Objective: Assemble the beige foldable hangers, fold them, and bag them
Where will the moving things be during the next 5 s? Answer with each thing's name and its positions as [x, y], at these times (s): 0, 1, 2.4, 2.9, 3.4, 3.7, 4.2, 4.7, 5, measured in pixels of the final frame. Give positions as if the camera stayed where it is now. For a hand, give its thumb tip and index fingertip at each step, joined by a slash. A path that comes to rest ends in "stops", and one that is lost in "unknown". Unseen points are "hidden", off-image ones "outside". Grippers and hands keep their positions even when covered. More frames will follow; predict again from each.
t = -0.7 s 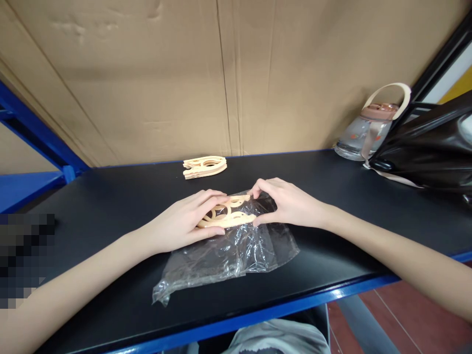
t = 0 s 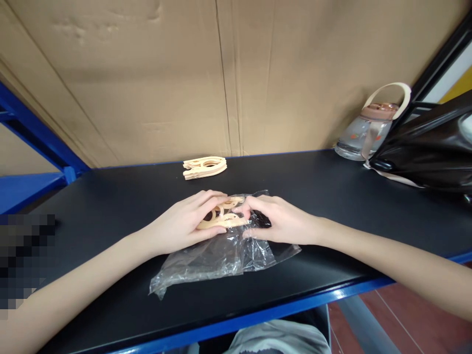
beige folded hanger: [218, 213] [216, 214] [204, 219] stops
beige folded hanger: [206, 163] [206, 163] [206, 162] [233, 175] [237, 178] [237, 178] [247, 170] [267, 159] [274, 158]
beige folded hanger: [206, 168] [206, 168] [206, 167] [233, 179] [236, 183] [236, 183] [233, 183] stops
beige folded hanger: [206, 172] [206, 172] [206, 171] [233, 183] [236, 187] [236, 187] [233, 187] stops
left hand: [225, 230]/[230, 204] [226, 231]/[233, 201] [200, 177]/[184, 152] [225, 192]/[218, 164] [226, 196]/[225, 171] stops
right hand: [246, 232]/[249, 221] [245, 224]/[252, 208] [260, 209]/[249, 208] [262, 185]/[257, 180] [255, 189]/[252, 181] [258, 188]/[257, 183] [266, 174]/[267, 168] [280, 154]/[281, 149] [288, 148]/[291, 145]

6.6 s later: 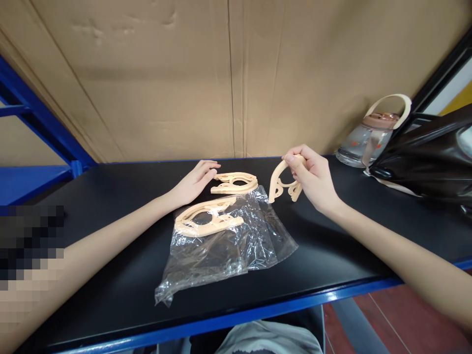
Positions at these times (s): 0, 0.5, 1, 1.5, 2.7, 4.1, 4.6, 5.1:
beige folded hanger: [287, 178] [282, 172] [282, 187] [288, 191] [272, 226] [230, 251] [230, 251] [216, 256]
left hand: [217, 171]/[222, 169] [218, 173]/[222, 172] [220, 172]/[224, 169] [252, 244]/[262, 220] [231, 207]/[241, 197] [237, 215]/[248, 199] stops
right hand: [285, 156]/[285, 164] [281, 172]/[273, 171] [271, 193]/[268, 190] [293, 208]/[276, 184] [285, 238]/[265, 218] [275, 249]/[265, 228] [260, 228]/[264, 225] [252, 230]/[253, 233]

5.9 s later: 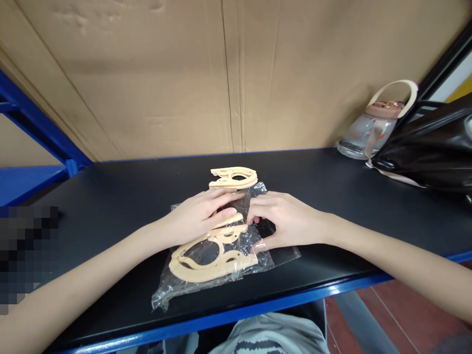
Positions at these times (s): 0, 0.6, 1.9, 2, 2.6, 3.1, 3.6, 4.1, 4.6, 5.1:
clear plastic bag: [223, 244] [220, 244] [223, 227] [223, 227] [224, 227] [220, 229] stops
beige folded hanger: [212, 255] [205, 257] [204, 243] stops
beige folded hanger: [234, 176] [234, 176] [234, 176] [234, 176] [234, 176] [243, 174] [253, 176] [256, 176] [271, 168] [263, 207]
left hand: [237, 211]/[247, 195] [237, 213]/[246, 196] [219, 186]/[219, 185] [218, 186]/[219, 185] [218, 187]/[226, 188] [216, 188]/[229, 186] [214, 193]/[234, 189] [214, 194]/[233, 190] [216, 193]/[231, 192] [218, 193]/[230, 192]
right hand: [251, 253]/[253, 229] [249, 261]/[248, 233] [252, 211]/[253, 204] [254, 199]/[251, 188] [254, 188]/[247, 176] [268, 162]/[259, 164] [264, 178]/[258, 161] [261, 183]/[259, 163] [270, 186]/[257, 156] [252, 233]/[238, 215]

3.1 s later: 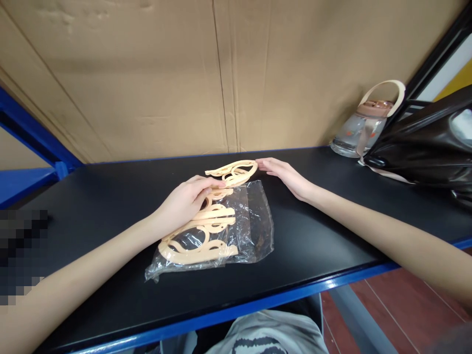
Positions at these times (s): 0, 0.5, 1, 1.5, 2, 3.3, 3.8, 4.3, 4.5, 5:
beige folded hanger: [237, 173] [248, 175] [250, 175] [263, 166] [257, 205] [254, 227] [253, 212] [264, 205] [270, 211] [262, 216]
right hand: [262, 161]/[254, 163] [259, 177]/[253, 161] [255, 181]/[254, 162] [264, 184]/[251, 155] [247, 231]/[233, 214] [264, 249]/[250, 220] [259, 226]/[244, 196] [269, 215]/[258, 192] [275, 223]/[264, 201] [269, 234]/[256, 206]

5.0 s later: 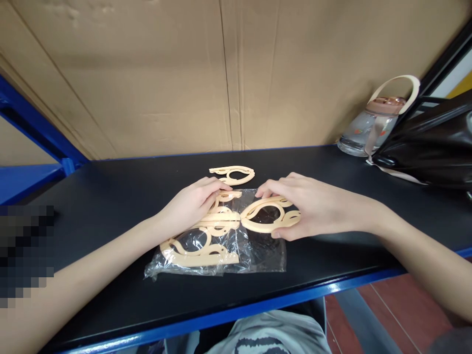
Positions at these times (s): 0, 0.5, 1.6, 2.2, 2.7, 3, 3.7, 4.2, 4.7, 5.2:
beige folded hanger: [268, 215] [268, 216] [261, 237] [264, 236] [284, 225] [281, 222] [278, 227] [265, 236] [250, 233] [254, 224]
left hand: [220, 192]/[231, 192] [221, 192]/[231, 193] [221, 192]/[231, 194] [221, 189]/[230, 189] [258, 241]/[261, 240] [245, 250]/[245, 259] [256, 257]/[255, 265] [255, 256]/[262, 266] [252, 251]/[251, 209] [247, 250]/[249, 201]
right hand: [274, 234]/[261, 205] [278, 235]/[260, 205] [271, 257]/[257, 228] [279, 258]/[274, 231] [297, 240]/[293, 224] [293, 234]/[284, 222] [289, 243]/[277, 228] [262, 265]/[263, 239] [280, 253]/[257, 228] [286, 230]/[258, 219]

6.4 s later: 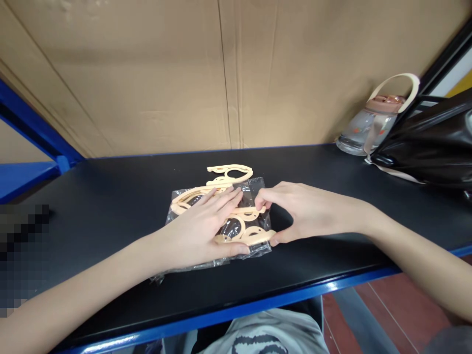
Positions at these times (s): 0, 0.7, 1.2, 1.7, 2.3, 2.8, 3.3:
beige folded hanger: [240, 227] [237, 223] [232, 224] [231, 223] [226, 225] [223, 226] hidden
right hand: [269, 243]/[264, 218] [271, 235]/[264, 211] [264, 235]/[258, 217] [263, 236]/[258, 213] [263, 235]/[254, 225] [272, 238]/[255, 241] [265, 232]/[252, 226]

